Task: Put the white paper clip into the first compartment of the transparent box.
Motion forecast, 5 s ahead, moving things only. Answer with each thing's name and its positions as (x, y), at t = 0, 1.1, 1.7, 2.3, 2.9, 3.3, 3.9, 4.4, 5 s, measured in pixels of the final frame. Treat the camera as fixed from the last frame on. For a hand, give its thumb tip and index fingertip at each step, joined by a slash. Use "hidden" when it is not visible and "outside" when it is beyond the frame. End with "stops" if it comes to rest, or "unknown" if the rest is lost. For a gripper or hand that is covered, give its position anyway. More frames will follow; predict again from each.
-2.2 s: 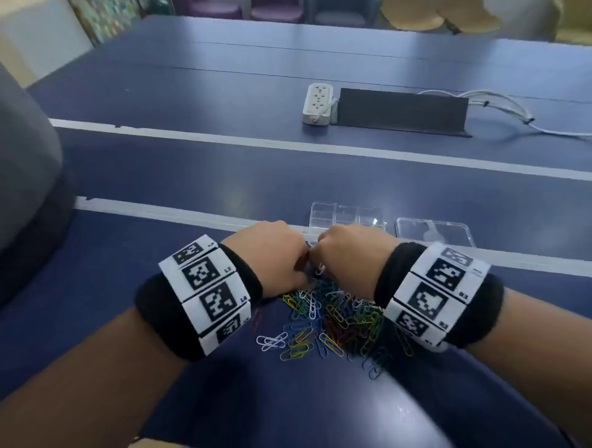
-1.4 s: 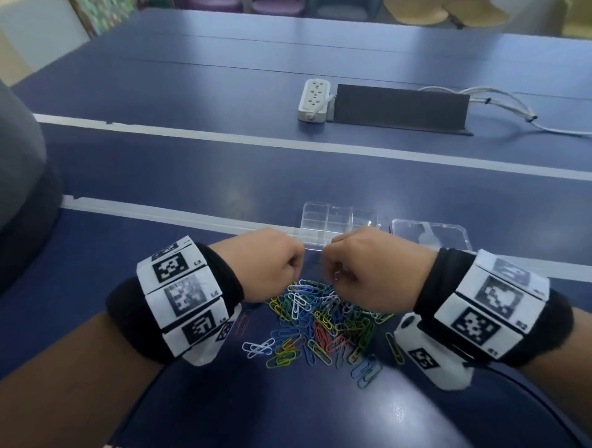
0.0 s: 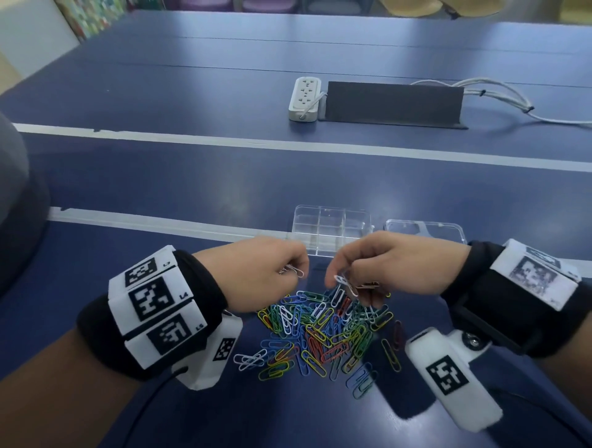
left hand: (299, 267)/(306, 277) (292, 225)/(309, 185) (298, 276)/(298, 279) (303, 290)/(298, 290) (268, 290)/(270, 295) (289, 319)/(294, 308) (287, 288)/(284, 283) (294, 219)/(299, 215) (301, 219)/(323, 215)
right hand: (346, 278)/(328, 288) (314, 212)/(288, 197) (309, 265)/(308, 266) (340, 278)/(328, 285) (331, 278)/(304, 284) (307, 286)/(287, 292) (318, 231)/(298, 232) (300, 203)/(289, 191) (348, 222)/(325, 219)

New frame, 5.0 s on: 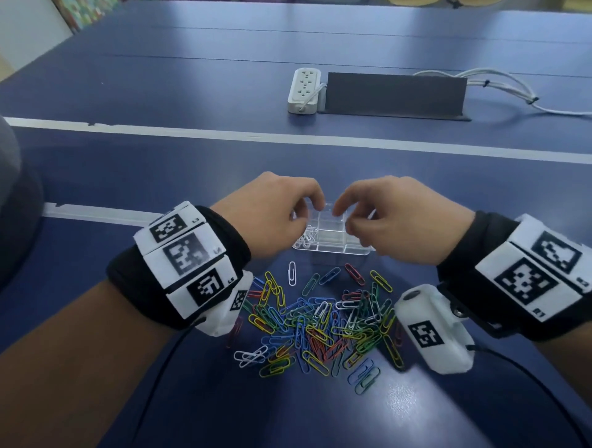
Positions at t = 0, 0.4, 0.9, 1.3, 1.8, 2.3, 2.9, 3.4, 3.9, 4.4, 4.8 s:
white paper clip: (253, 357) (253, 357) (253, 357) (253, 357) (254, 353) (257, 329) hidden hidden hidden hidden hidden
white paper clip: (292, 272) (292, 272) (288, 273) (233, 329) (235, 337) (235, 315) hidden hidden hidden hidden hidden
white paper clip: hidden hidden hidden hidden (315, 293) (314, 257) hidden hidden hidden hidden hidden
left hand: (302, 214)/(324, 210) (288, 258)/(309, 262) (277, 272)/(295, 269) (249, 336)/(245, 332) (242, 339)/(250, 341) (248, 322)/(246, 329) (299, 217)/(305, 215) (300, 227)/(317, 225) (316, 259)/(320, 253) (315, 325)/(321, 315) (311, 326)/(301, 312)
right hand: (349, 217)/(327, 213) (340, 299)/(331, 306) (323, 284)/(311, 297) (317, 306)/(319, 308) (317, 286)/(304, 291) (321, 247)/(304, 253) (321, 210)/(291, 195) (351, 217)/(320, 219) (375, 323)/(370, 322) (376, 312)/(382, 313) (358, 303)/(346, 311)

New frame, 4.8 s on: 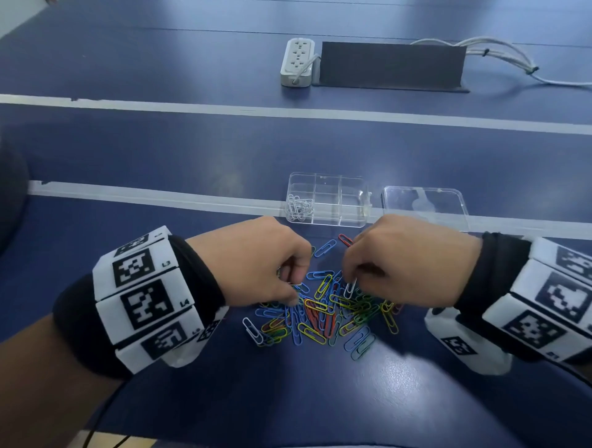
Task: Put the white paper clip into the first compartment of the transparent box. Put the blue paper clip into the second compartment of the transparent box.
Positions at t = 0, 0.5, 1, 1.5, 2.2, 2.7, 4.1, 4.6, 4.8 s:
white paper clip: (253, 331) (253, 331) (253, 331) (254, 335) (280, 196) hidden hidden hidden hidden
white paper clip: (351, 287) (348, 283) (378, 277) (384, 267) (365, 207) hidden hidden hidden hidden
left hand: (307, 296)/(297, 282) (302, 286)/(289, 277) (280, 286)/(278, 293) (258, 323)/(261, 321) (286, 204)/(296, 204) (300, 198)/(312, 152) (302, 218)/(309, 203) (284, 211)/(288, 206) (276, 233)/(281, 236)
right hand: (353, 272)/(342, 281) (343, 279)/(353, 279) (382, 247)/(377, 262) (371, 273)/(362, 273) (351, 221)/(333, 224) (312, 185)/(300, 165) (296, 181)/(300, 181) (293, 185)/(308, 186) (311, 188)/(312, 194)

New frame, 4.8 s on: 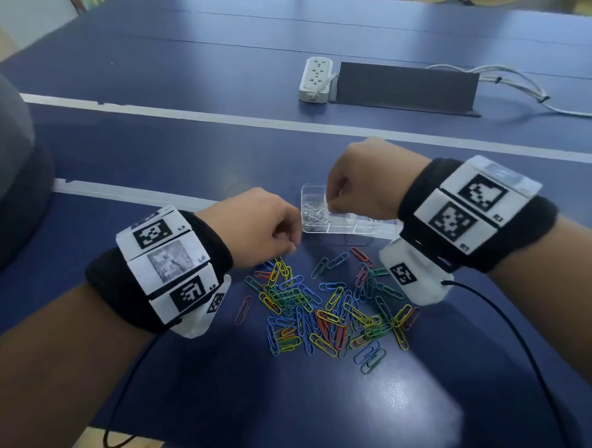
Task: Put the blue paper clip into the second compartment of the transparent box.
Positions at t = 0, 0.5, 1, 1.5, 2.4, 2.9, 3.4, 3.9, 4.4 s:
left hand: (292, 242)/(297, 246) (308, 271)/(308, 263) (302, 268)/(297, 275) (299, 266)/(313, 257) (321, 289)/(321, 291) (321, 289)/(321, 294) (319, 285)/(314, 276) (337, 189)/(348, 181) (342, 189)/(363, 155)
right hand: (329, 201)/(329, 206) (335, 252)/(339, 261) (331, 267)/(317, 274) (329, 277)/(323, 277) (361, 289)/(361, 289) (354, 294)/(347, 283) (353, 265)/(361, 265) (354, 203)/(339, 192) (364, 189)/(343, 171)

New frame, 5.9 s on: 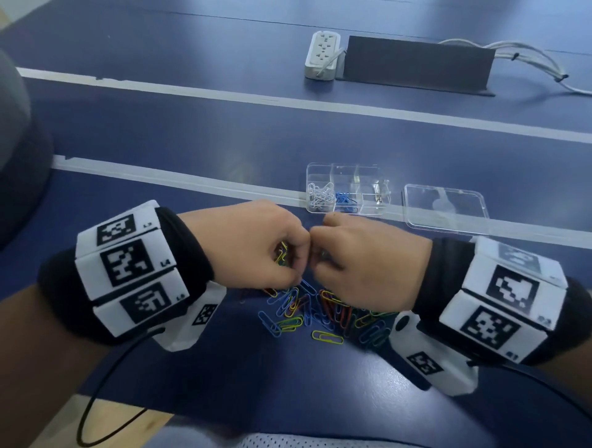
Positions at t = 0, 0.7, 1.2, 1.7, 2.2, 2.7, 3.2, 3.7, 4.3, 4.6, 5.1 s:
blue paper clip: hidden hidden hidden hidden hidden (340, 262) (365, 173) hidden hidden hidden hidden
left hand: (300, 274)/(297, 279) (292, 298)/(273, 284) (287, 278)/(278, 269) (272, 270)/(283, 271) (286, 230)/(303, 241) (321, 198)/(338, 208) (345, 166)/(363, 152) (352, 166)/(367, 123) (314, 217)/(310, 218) (288, 243)/(290, 236) (274, 246)/(280, 235)
right hand: (308, 261)/(311, 263) (308, 269)/(316, 266) (324, 269)/(341, 266) (317, 276)/(296, 284) (308, 288)/(288, 295) (339, 246)/(324, 254) (372, 169)/(358, 168) (364, 165)/(343, 156) (334, 228)/(335, 230) (328, 236)/(311, 233) (283, 240)/(296, 237)

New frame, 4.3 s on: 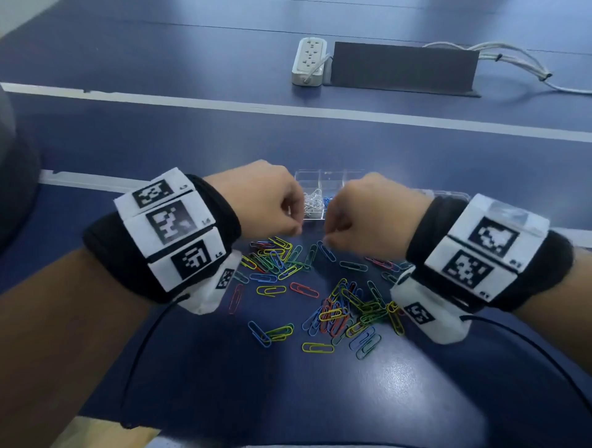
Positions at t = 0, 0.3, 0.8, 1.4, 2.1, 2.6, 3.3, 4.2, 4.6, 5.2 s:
left hand: (302, 225)/(298, 227) (277, 252)/(279, 244) (263, 255)/(269, 244) (263, 245)/(253, 248) (274, 224)/(268, 225) (241, 215)/(245, 215) (262, 341)/(276, 331) (322, 182)/(336, 173) (332, 188)/(354, 165) (325, 184)/(360, 176)
right hand: (322, 236)/(324, 237) (316, 244)/(300, 241) (271, 249)/(285, 246) (265, 262)/(272, 253) (278, 244)/(273, 258) (264, 265)/(277, 266) (320, 250)/(309, 256) (340, 176)/(334, 178) (361, 175)/(338, 162) (377, 183)/(357, 179)

